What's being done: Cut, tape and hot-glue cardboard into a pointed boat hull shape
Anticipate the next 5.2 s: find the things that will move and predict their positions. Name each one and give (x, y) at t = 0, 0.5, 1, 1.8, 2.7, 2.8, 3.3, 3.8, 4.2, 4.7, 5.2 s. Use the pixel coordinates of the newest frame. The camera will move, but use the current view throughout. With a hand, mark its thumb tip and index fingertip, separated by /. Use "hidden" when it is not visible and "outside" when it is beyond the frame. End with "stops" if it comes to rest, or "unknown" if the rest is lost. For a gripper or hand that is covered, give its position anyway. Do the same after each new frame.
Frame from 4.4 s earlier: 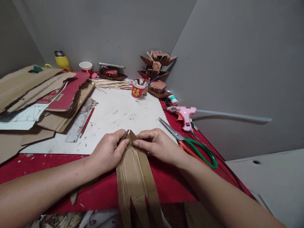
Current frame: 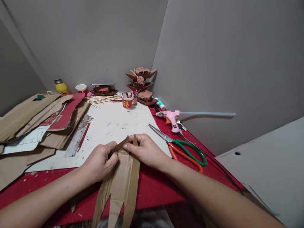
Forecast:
left hand: (115, 155)/(115, 159) (118, 145)/(121, 154) (121, 148)/(119, 159) (119, 143)/(120, 159) (129, 153)/(131, 153) (130, 155)/(129, 156) (123, 150)/(123, 152) (121, 152)/(122, 155) (121, 152)/(121, 155) (121, 154)/(123, 157) (120, 155)/(122, 158)
right hand: (123, 147)/(124, 150) (124, 145)/(124, 149) (123, 146)/(126, 151) (123, 141)/(127, 149) (120, 143)/(121, 149) (118, 145)/(119, 150) (127, 150)/(127, 155) (128, 155)/(132, 159) (124, 155)/(119, 156) (127, 159)/(124, 161) (131, 160)/(121, 161)

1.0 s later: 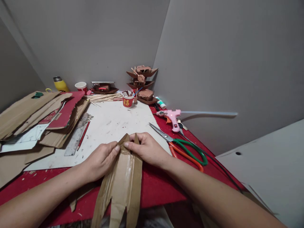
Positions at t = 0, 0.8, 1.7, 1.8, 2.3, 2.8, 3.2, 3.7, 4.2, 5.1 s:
left hand: (122, 147)/(120, 158) (119, 142)/(120, 159) (130, 152)/(131, 153) (132, 154)/(130, 156) (124, 149)/(124, 151) (122, 152)/(123, 154) (121, 152)/(122, 155) (121, 153)/(123, 156) (121, 154)/(123, 158) (122, 154)/(126, 156)
right hand: (124, 145)/(127, 150) (125, 140)/(128, 148) (121, 142)/(122, 148) (119, 144)/(120, 149) (128, 150)/(128, 154) (129, 154)/(133, 158) (125, 155)/(119, 155) (128, 158)/(124, 160) (132, 159)/(122, 160) (127, 153)/(127, 154)

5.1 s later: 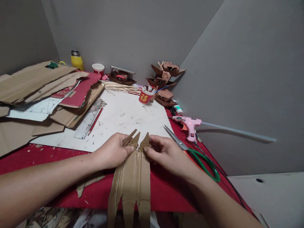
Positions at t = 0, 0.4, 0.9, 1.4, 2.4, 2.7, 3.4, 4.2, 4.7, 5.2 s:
cardboard boat hull cutout: (132, 179) (130, 181) (131, 180) (131, 180) (138, 183) (141, 187) (144, 190) (139, 176) (135, 176) (134, 177)
left hand: (138, 150)/(140, 153) (137, 152)/(142, 154) (138, 151)/(143, 154) (139, 150)/(142, 152) (143, 149)/(141, 155) (150, 151)/(143, 162) (140, 141)/(144, 143) (145, 142)/(146, 146) (145, 145)/(145, 149) (143, 146)/(146, 149)
right hand: (144, 150)/(143, 151) (144, 153)/(144, 158) (145, 154)/(146, 157) (144, 147)/(147, 150) (142, 144)/(144, 156) (143, 141)/(149, 152) (146, 142)/(149, 151) (151, 135)/(148, 140) (148, 136)/(145, 139) (147, 137)/(144, 140)

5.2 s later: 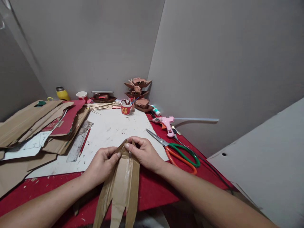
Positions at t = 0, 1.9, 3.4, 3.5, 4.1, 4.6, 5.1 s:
cardboard boat hull cutout: (121, 182) (124, 141) (118, 161) (118, 169) (119, 181) (121, 180) (122, 181)
right hand: (125, 145)/(125, 149) (145, 119)/(142, 128) (135, 128)/(135, 139) (130, 134)/(133, 145) (125, 142)/(130, 152) stops

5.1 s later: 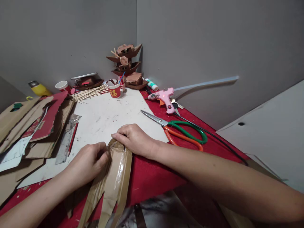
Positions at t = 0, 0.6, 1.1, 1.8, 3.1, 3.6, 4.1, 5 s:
cardboard boat hull cutout: (113, 178) (113, 182) (112, 166) (112, 168) (114, 169) (114, 167) (114, 171) (118, 178)
left hand: (107, 153)/(103, 161) (106, 158)/(104, 165) (108, 150)/(104, 157) (106, 154)/(98, 166) (103, 154)/(104, 160) (104, 158)/(97, 171) (100, 162)/(100, 170) (120, 144)/(125, 145)
right hand: (112, 136)/(119, 144) (113, 137)/(118, 146) (117, 128)/(122, 137) (117, 128)/(123, 138) (118, 129)/(122, 137) (118, 129)/(123, 138) (118, 129)/(123, 138) (113, 134)/(116, 139)

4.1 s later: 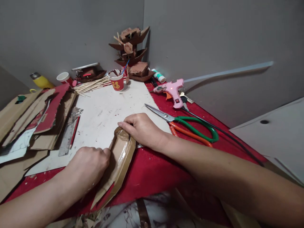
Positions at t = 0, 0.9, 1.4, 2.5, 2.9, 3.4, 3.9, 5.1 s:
cardboard boat hull cutout: (114, 165) (117, 174) (118, 167) (122, 171) (123, 172) (124, 173) (123, 173) (109, 168)
pink hot glue gun: (173, 90) hidden hidden hidden hidden hidden hidden (162, 92)
left hand: (100, 156)/(101, 163) (121, 140)/(126, 141) (111, 136)/(115, 132) (114, 139)/(121, 140) (112, 139)/(119, 140) (112, 140)/(118, 144) (112, 139)/(119, 141) (108, 140)/(112, 143)
right hand: (119, 123)/(124, 133) (113, 129)/(117, 134) (116, 134)/(119, 138) (116, 137)/(123, 141) (115, 135)/(121, 139) (111, 134)/(119, 141) (110, 134)/(119, 140) (165, 99)/(172, 98)

